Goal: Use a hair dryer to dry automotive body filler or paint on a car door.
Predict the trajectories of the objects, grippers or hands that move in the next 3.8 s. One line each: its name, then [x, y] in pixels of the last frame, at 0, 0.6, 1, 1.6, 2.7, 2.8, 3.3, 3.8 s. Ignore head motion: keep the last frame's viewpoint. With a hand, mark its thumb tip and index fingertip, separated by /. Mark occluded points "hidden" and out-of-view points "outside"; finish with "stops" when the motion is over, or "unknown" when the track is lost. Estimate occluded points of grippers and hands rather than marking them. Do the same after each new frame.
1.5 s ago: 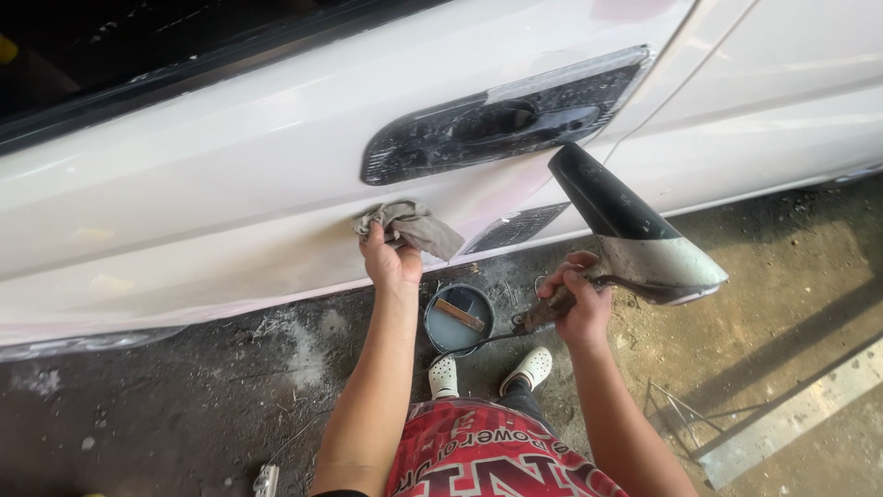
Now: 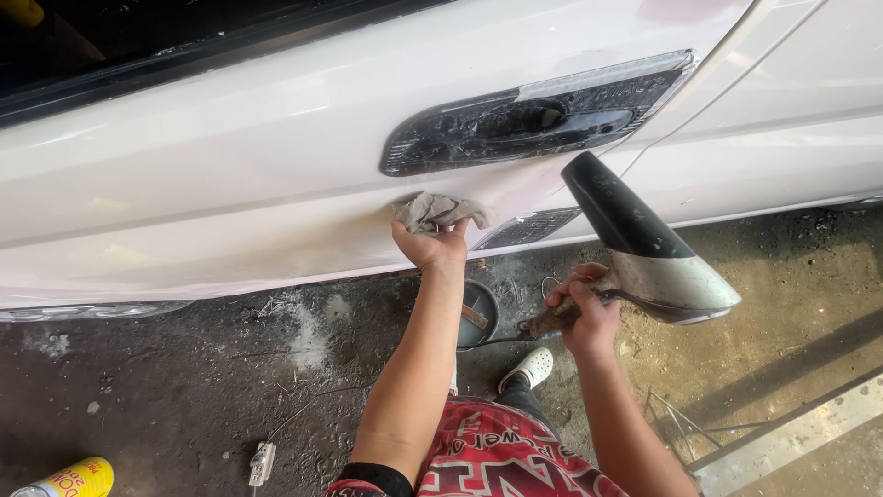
black and silver hair dryer: [646, 253] [616, 248] [601, 250] [593, 253] [556, 255] [552, 255] [561, 263] [600, 263]
crumpled gray rag: [439, 211] [438, 209] [439, 209] [439, 210] [432, 212] [432, 211] [422, 198] [428, 190]
left hand: [396, 220]/[415, 196] [400, 217]/[415, 197] [403, 213]/[415, 194] [414, 208]/[421, 196] [406, 214]/[413, 194] [405, 215]/[414, 194] [397, 197]/[411, 191] [383, 189]/[404, 177]
right hand: [576, 288]/[582, 272] [550, 290]/[554, 272] [539, 293]/[543, 274] [531, 296]/[536, 281] [504, 297]/[507, 282] [502, 297]/[505, 282] [508, 304]/[512, 289] [536, 300]/[540, 284]

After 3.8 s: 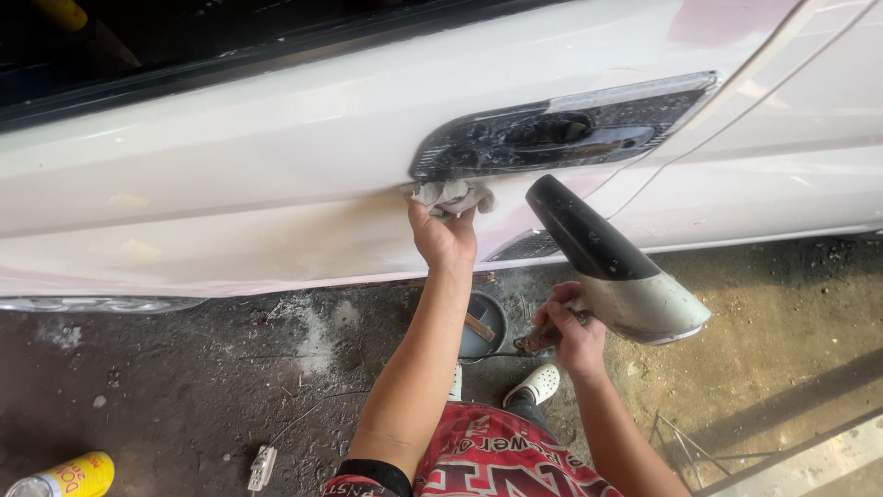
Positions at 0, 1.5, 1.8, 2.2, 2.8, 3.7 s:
black and silver hair dryer: [617, 273] [669, 267] [659, 266] [634, 266] [598, 262] [611, 264]
crumpled gray rag: [451, 196] [509, 202] [497, 203] [473, 208] [457, 211] [452, 210]
left hand: [408, 194]/[428, 183] [476, 198]/[496, 186] [463, 200]/[483, 187] [439, 206]/[457, 191] [420, 214]/[438, 196] [423, 209]/[437, 197]
right hand: [552, 308]/[557, 293] [601, 297]/[605, 282] [591, 298]/[595, 283] [570, 300]/[574, 285] [539, 300]/[542, 287] [547, 299]/[552, 286]

